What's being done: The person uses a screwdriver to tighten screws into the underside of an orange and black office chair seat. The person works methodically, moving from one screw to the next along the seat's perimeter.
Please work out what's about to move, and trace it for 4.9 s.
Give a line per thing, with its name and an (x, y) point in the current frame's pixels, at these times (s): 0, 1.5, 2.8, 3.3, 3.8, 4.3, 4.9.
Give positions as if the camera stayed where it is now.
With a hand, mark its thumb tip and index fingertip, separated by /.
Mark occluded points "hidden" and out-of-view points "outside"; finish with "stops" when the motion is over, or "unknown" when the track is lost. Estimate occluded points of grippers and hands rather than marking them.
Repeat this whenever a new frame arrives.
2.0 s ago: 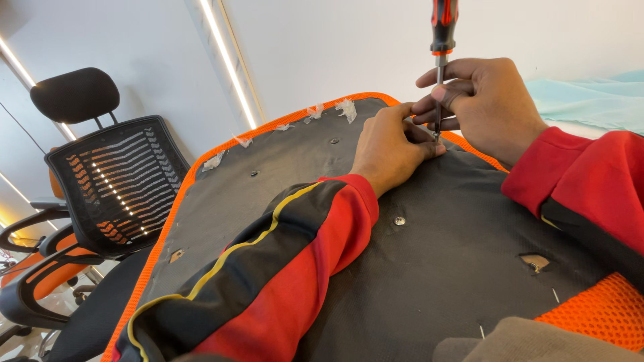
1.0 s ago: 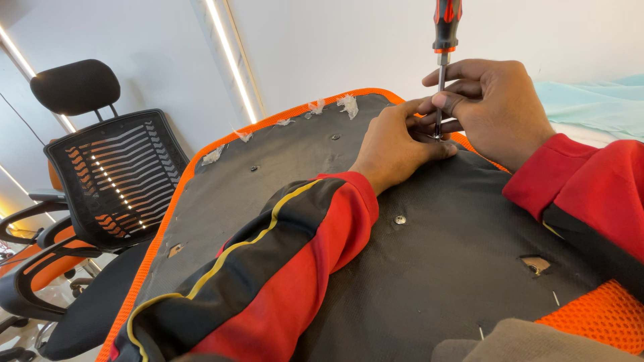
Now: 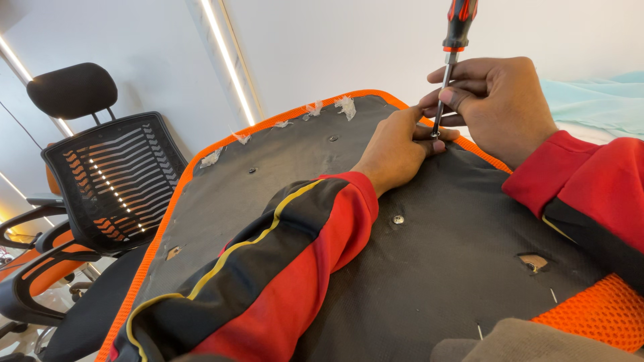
red and black screwdriver: (457, 34) (493, 27) (489, 30) (488, 31) (486, 31) (482, 34) (457, 43)
left hand: (436, 142)/(438, 115) (439, 148)/(422, 103) (432, 146)/(434, 99) (426, 144)/(440, 109) (431, 148)/(435, 114) (441, 151)/(424, 115) (442, 152)/(437, 121)
right hand: (448, 92)/(432, 79) (459, 81)/(454, 81) (458, 82)/(453, 80) (458, 82)/(453, 82) (456, 84)/(452, 83) (453, 87)/(447, 87) (440, 100)/(436, 96)

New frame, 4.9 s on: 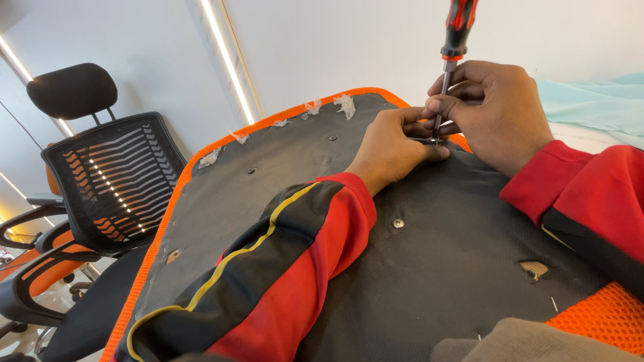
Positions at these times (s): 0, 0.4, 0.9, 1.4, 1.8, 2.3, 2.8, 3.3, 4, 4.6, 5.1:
red and black screwdriver: (456, 42) (440, 46) (437, 45) (444, 41) (439, 42) (443, 42) (419, 52) (432, 46) (430, 51) (448, 53) (436, 58)
left hand: (441, 152)/(436, 121) (440, 152)/(425, 129) (428, 149)/(429, 126) (434, 148)/(443, 123) (440, 149)/(432, 123) (430, 145)/(439, 124) (443, 156)/(434, 127) (439, 151)/(430, 127) (442, 153)/(433, 133) (443, 153)/(433, 141) (444, 158)/(429, 155)
right hand: (439, 99)/(435, 95) (433, 104)/(424, 94) (435, 105)/(430, 95) (437, 104)/(434, 93) (433, 108)/(438, 91) (436, 106)/(437, 89) (431, 111)/(430, 94) (432, 109)/(428, 91) (433, 111)/(427, 97) (439, 109)/(429, 110) (431, 112)/(424, 120)

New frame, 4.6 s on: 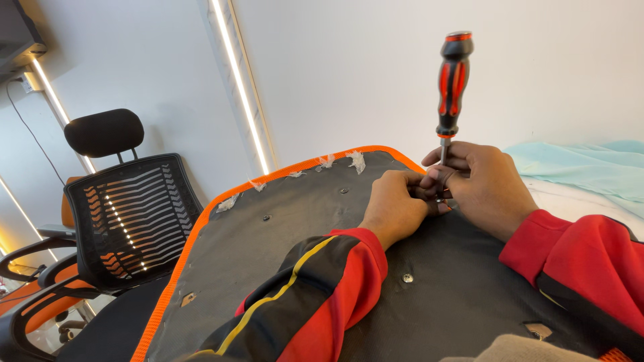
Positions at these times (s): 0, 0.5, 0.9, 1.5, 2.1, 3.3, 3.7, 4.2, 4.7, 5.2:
red and black screwdriver: (448, 121) (437, 125) (397, 136) (401, 131) (408, 133) (437, 135) (430, 132) (402, 127) (379, 138) (395, 133)
small silver screw: (439, 202) (435, 204) (422, 207) (403, 212) (403, 213) hidden hidden hidden hidden hidden
left hand: (444, 206)/(435, 193) (445, 211)/(431, 207) (413, 219)/(395, 219) (412, 220)/(398, 202) (411, 221)/(411, 201) (406, 212)/(399, 186) (399, 213)/(407, 188) (407, 212)/(400, 185) (406, 209)/(413, 196) (404, 212)/(408, 200)
right hand: (440, 167)/(431, 168) (433, 170)/(427, 176) (394, 182)/(393, 185) (403, 175)/(389, 167) (401, 176)/(390, 163) (392, 172)/(397, 177) (412, 183)/(402, 170) (394, 184)/(395, 180) (389, 183)/(393, 181) (398, 177)/(390, 176)

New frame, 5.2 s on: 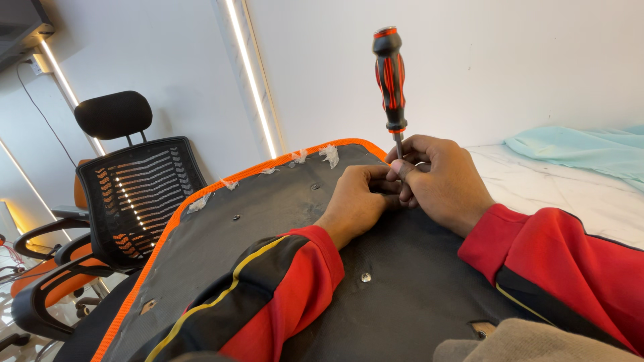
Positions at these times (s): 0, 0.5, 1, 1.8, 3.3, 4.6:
red and black screwdriver: (395, 117) (413, 115) (406, 114) stops
right hand: (397, 163)/(390, 162) (406, 157)/(393, 158) (407, 158)/(395, 153) (400, 161)/(398, 158) stops

